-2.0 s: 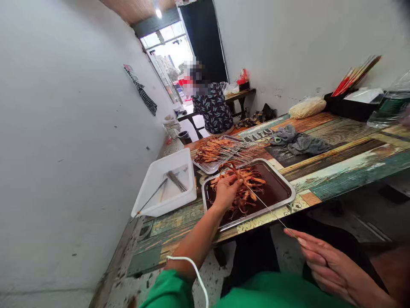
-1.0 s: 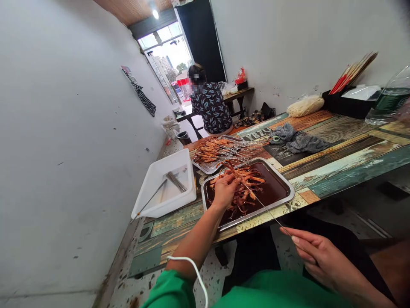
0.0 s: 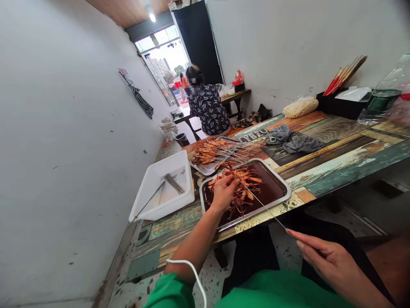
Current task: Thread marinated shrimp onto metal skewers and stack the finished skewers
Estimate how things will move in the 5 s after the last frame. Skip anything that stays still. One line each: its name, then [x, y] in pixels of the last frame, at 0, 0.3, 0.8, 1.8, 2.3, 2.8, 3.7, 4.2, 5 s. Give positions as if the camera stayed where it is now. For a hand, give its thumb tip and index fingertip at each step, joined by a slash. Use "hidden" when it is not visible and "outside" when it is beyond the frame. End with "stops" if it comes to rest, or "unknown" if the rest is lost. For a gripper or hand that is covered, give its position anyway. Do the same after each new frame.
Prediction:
right hand: [298, 244]/[286, 232] [298, 244]/[286, 232] [297, 245]/[283, 229] [294, 244]/[281, 229] [286, 237]/[277, 225] [287, 234]/[277, 222] [299, 236]/[287, 229] [303, 244]/[287, 226] [300, 243]/[288, 229]

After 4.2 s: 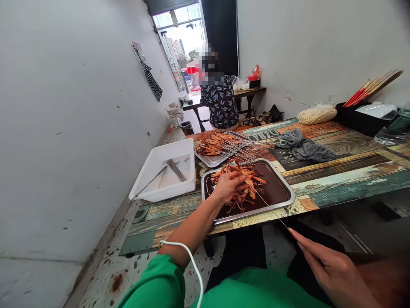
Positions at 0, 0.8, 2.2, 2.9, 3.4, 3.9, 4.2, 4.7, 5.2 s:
thin metal skewer: [266, 203] [266, 203] [262, 198] [264, 196] [263, 197] [261, 194] [261, 196] [258, 194] [255, 194]
right hand: [301, 251]/[288, 230] [298, 249]/[287, 233] [294, 241]/[284, 225] [290, 232]/[280, 219] [289, 230]/[280, 217] [285, 225]/[276, 214] [286, 230]/[277, 218] [280, 224]/[268, 218] [275, 223]/[265, 216]

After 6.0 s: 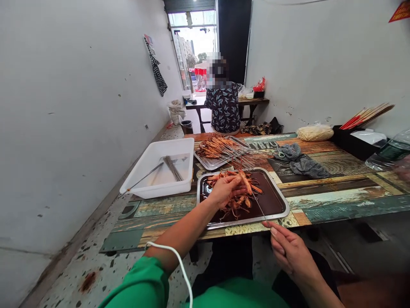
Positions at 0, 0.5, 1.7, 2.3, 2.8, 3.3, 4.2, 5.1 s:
thin metal skewer: [256, 200] [277, 198] [275, 203] [275, 201] [288, 204] [280, 184] [242, 154] hidden
marinated shrimp piece: [245, 181] [266, 185] [263, 187] [264, 186] [269, 182] [264, 168] [224, 145] hidden
left hand: [242, 178]/[245, 180] [240, 178]/[241, 176] [240, 180]/[242, 176] [240, 181]/[242, 176] [240, 180]/[244, 176] [242, 181]/[245, 178] [243, 183]/[246, 179] [245, 186]/[248, 183]
right hand: [271, 228]/[261, 220] [298, 227]/[289, 215] [295, 226]/[289, 228] [293, 220]/[286, 224] [309, 233]/[302, 228] [299, 207]/[294, 203] [264, 163]/[266, 159] [171, 174]/[171, 174]

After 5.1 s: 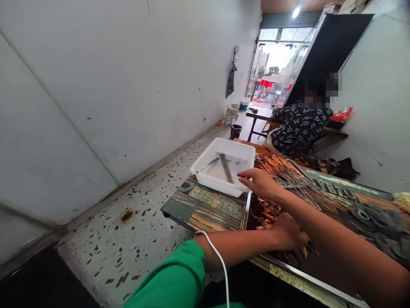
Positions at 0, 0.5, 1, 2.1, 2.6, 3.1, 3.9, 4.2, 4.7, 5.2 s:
small bunch of metal skewers: [206, 166] [203, 168] [317, 192] [285, 199] [273, 200] [283, 205] [301, 214] [307, 216] [311, 226] [312, 227]
right hand: [240, 178]/[237, 177] [193, 175]/[194, 169] [356, 201]/[355, 202] [347, 250]/[347, 249] [345, 242]/[342, 243] outside [344, 258]/[333, 253] [345, 263]/[334, 266] [347, 266]/[342, 273] [343, 269]/[336, 273]

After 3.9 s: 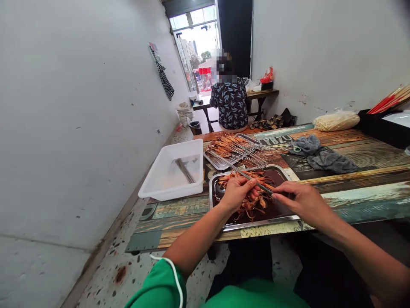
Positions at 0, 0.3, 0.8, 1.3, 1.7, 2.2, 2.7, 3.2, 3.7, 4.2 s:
small bunch of metal skewers: [247, 177] [250, 177] [255, 182] [255, 183] [257, 184] [257, 184] [256, 185] [258, 187] [260, 188] [260, 190]
left hand: [258, 180]/[259, 187] [259, 182]/[260, 189] [262, 185]/[263, 188] [262, 185]/[262, 193] [265, 187]/[263, 195] [263, 186]/[263, 196] [264, 187]/[263, 198] stops
right hand: [274, 194]/[270, 195] [274, 198]/[272, 204] [275, 199]/[277, 206] [274, 204]/[275, 208] [276, 203]/[279, 209] [275, 202]/[280, 211] [274, 208]/[280, 212] [277, 208]/[284, 213] [279, 207]/[284, 214] [279, 205]/[285, 212]

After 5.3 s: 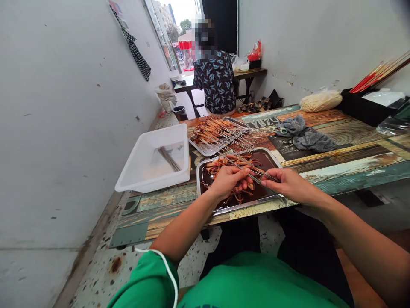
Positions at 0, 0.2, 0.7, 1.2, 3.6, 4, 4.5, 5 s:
small bunch of metal skewers: [247, 172] [246, 170] [265, 157] [308, 157] [301, 161] stops
left hand: [252, 170]/[254, 176] [253, 170]/[253, 179] [248, 165]/[252, 168] [249, 166]/[250, 163] [227, 168]/[226, 171] [235, 170]/[238, 170] [233, 171]/[232, 168] [227, 169]/[227, 169]
right hand: [261, 182]/[264, 188] [261, 184]/[262, 190] [278, 171]/[282, 182] [328, 177]/[328, 186] unknown

